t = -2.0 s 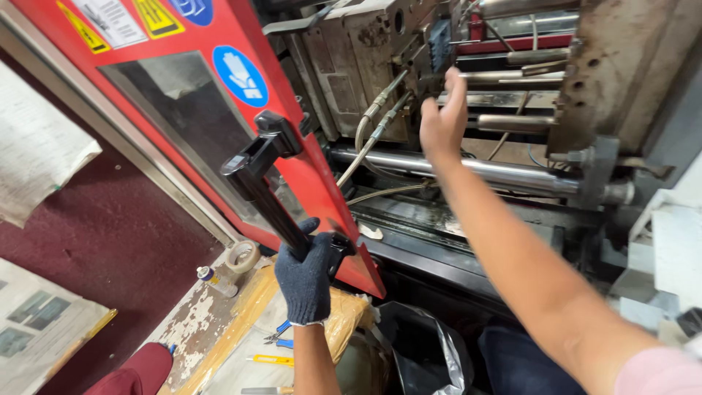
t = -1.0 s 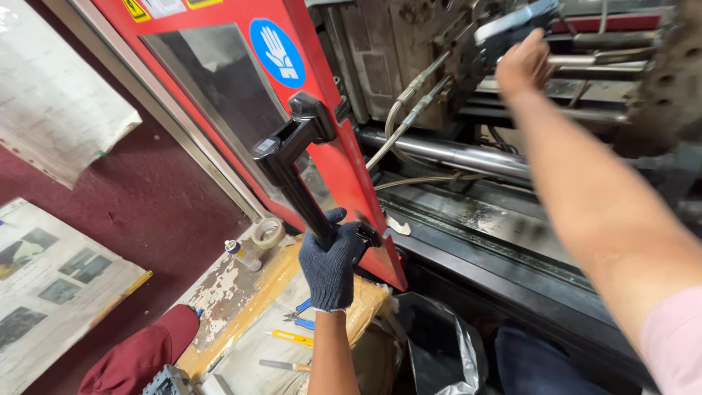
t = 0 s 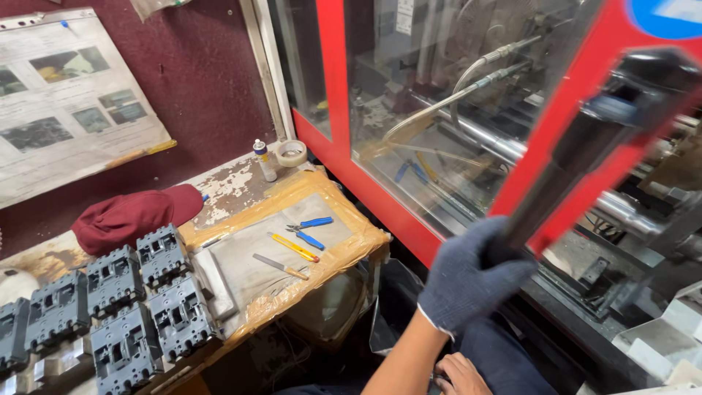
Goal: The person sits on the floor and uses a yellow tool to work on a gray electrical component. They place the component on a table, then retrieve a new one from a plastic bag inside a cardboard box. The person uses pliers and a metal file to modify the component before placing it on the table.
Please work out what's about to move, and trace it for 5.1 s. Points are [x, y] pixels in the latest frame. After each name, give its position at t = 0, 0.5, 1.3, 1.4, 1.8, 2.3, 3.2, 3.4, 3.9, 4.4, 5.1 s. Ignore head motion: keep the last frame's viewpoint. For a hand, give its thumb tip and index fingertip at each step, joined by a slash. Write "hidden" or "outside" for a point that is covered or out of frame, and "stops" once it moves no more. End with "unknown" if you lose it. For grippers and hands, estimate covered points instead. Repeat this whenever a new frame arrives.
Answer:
red sliding machine door with window: [450, 121] [443, 291] stops
gray plastic breaker housing: [439, 379] [437, 353] outside outside [340, 388] [336, 386] outside [328, 383] outside [338, 380] [353, 379]
blue-handled cutting pliers: [306, 230] [306, 230] [292, 233] [299, 232] [391, 353] outside outside [396, 390] [407, 340] [385, 388] outside
left hand: [534, 269]/[523, 224] [478, 365]/[455, 294] [360, 377]/[336, 357] [358, 378]/[336, 357] [328, 363]/[337, 344] [309, 371]/[336, 341] [342, 375]/[346, 343] [304, 365]/[325, 344] [393, 380]/[410, 364] [332, 374]/[343, 341] [367, 386]/[353, 341]
right hand: [438, 383]/[440, 371] [447, 393]/[449, 372] [299, 245]/[302, 220] [304, 243]/[307, 222] [395, 345]/[389, 339] outside/[379, 377] outside/[391, 386] outside/[394, 377] [415, 341]/[408, 344] outside/[382, 373] outside/[381, 389]

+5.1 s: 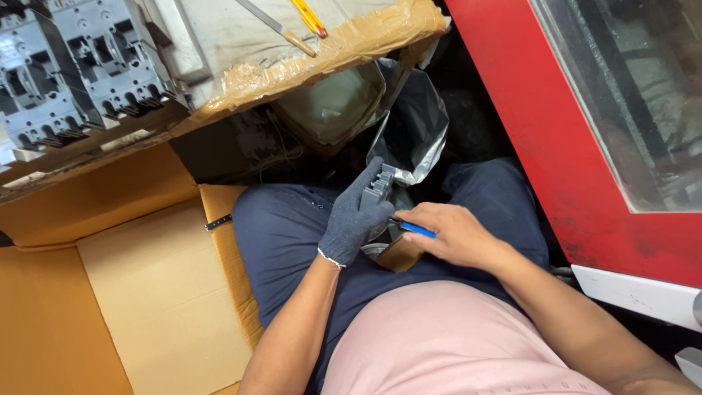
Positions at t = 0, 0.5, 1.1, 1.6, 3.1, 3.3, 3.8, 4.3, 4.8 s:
gray plastic breaker housing: [378, 197] [352, 188] [367, 187] [368, 195] [293, 23] [285, 17] [291, 20] [423, 157] [416, 148]
blue-handled cutting pliers: [411, 227] [438, 191] outside stops
metal file with tan handle: [276, 26] [276, 26] [276, 26] [276, 26] [325, 76] [313, 46] [337, 98] [485, 95] [480, 81]
left hand: [387, 207]/[379, 161] [339, 174]/[348, 157] [361, 177]/[354, 149] [363, 185]/[363, 161] [306, 37]/[303, 5] [304, 36]/[302, 9] [307, 39]/outside [435, 170]/[406, 116] [418, 145]/[400, 82]
right hand: [408, 238]/[398, 214] [438, 179]/[431, 182] [337, 14]/outside [314, 29]/outside [332, 90]/[330, 106] [315, 72]/[313, 86] [344, 109]/[344, 125] [458, 118]/[449, 124] [454, 112]/[443, 127]

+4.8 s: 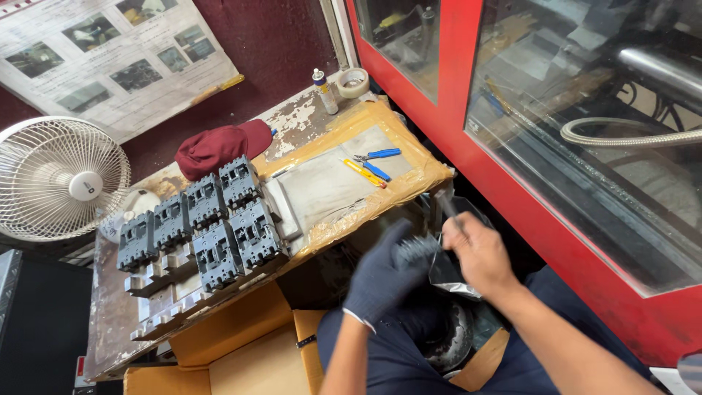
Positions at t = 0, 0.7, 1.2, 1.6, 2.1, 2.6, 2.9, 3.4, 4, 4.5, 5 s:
gray plastic breaker housing: [426, 258] [342, 187] [336, 185] [339, 187] [339, 181] [429, 301] [438, 315] [440, 305] [419, 285] [429, 295] [402, 297]
metal file with tan handle: [450, 211] [370, 218] [354, 200] [357, 206] [386, 237] [424, 204] [354, 202] [339, 183] stops
yellow utility knife: [364, 173] [364, 173] [364, 173] [364, 173] [364, 173] [364, 173] [364, 173] [354, 170] [399, 205] [461, 279] [438, 314]
left hand: [423, 256]/[404, 217] [347, 195]/[341, 176] [347, 193]/[340, 175] [345, 193]/[337, 176] [349, 195]/[335, 169] [431, 306]/[416, 285] [445, 328]/[437, 312] [434, 319]/[427, 303] [416, 288]/[404, 271] [401, 277]/[425, 279] [374, 281]/[400, 274]
right hand: [446, 229]/[445, 240] [383, 225]/[381, 239] [359, 211]/[357, 222] [361, 212]/[363, 224] [396, 245]/[396, 259] [413, 227]/[409, 214] [366, 215]/[372, 212] [356, 182]/[358, 171] [400, 220]/[401, 212] [445, 298]/[449, 286] [432, 322]/[433, 312]

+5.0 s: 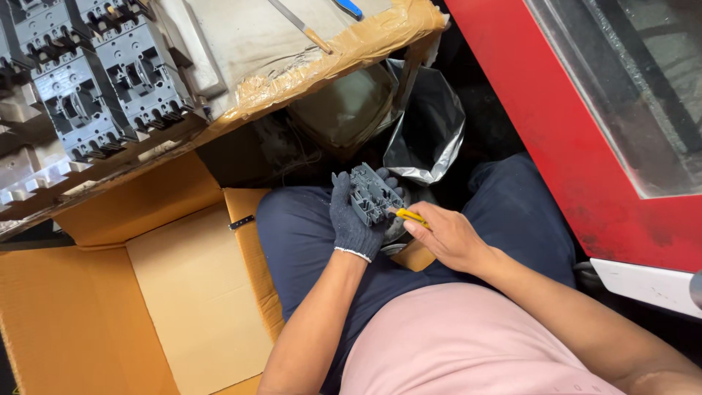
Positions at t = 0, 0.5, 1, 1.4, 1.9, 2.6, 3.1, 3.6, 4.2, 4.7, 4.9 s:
gray plastic breaker housing: [373, 194] [372, 193] [371, 191] [355, 183] [350, 181] [347, 182] [347, 184] [351, 189] [350, 190] [356, 185] [365, 187]
yellow utility knife: [410, 215] [390, 221] [390, 220] [378, 228] [383, 228] [379, 228] [380, 224] [401, 203] [398, 202] [420, 201] [425, 200]
left hand: [342, 174]/[374, 168] [341, 175]/[370, 165] [339, 175]/[366, 165] [333, 172]/[350, 157] [337, 177]/[348, 152] [333, 178]/[343, 152] [332, 178]/[343, 154] [321, 180]/[346, 160] [324, 182]/[346, 162] [331, 180]/[354, 154] [334, 184]/[357, 148]
right hand: [407, 225]/[409, 215] [393, 226]/[396, 224] [392, 227]/[395, 226] [381, 240]/[381, 239] [382, 239]/[386, 231] [381, 240]/[382, 230] [388, 235]/[390, 224] [407, 214]/[406, 197] [404, 213]/[403, 199] [412, 206]/[407, 201] [423, 208]/[411, 201]

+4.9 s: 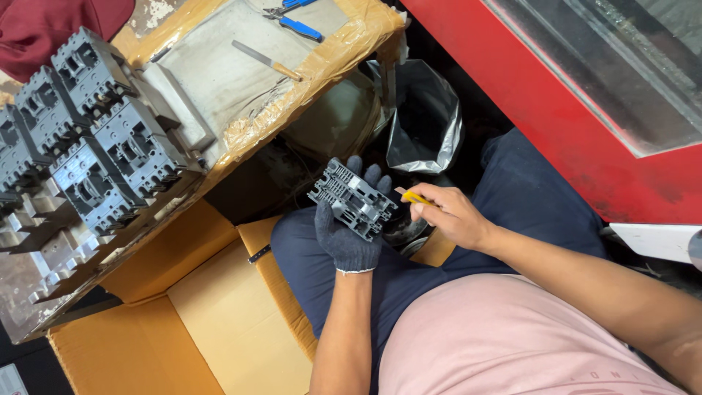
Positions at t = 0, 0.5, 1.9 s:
gray plastic breaker housing: [353, 200] [362, 204] [412, 239]
yellow utility knife: [417, 199] [394, 223] [433, 191]
left hand: [322, 205]/[339, 164] [342, 215]/[344, 168] [388, 215]/[419, 192]
right hand: [416, 207]/[405, 202] [403, 235]/[418, 234] [427, 225]/[413, 184]

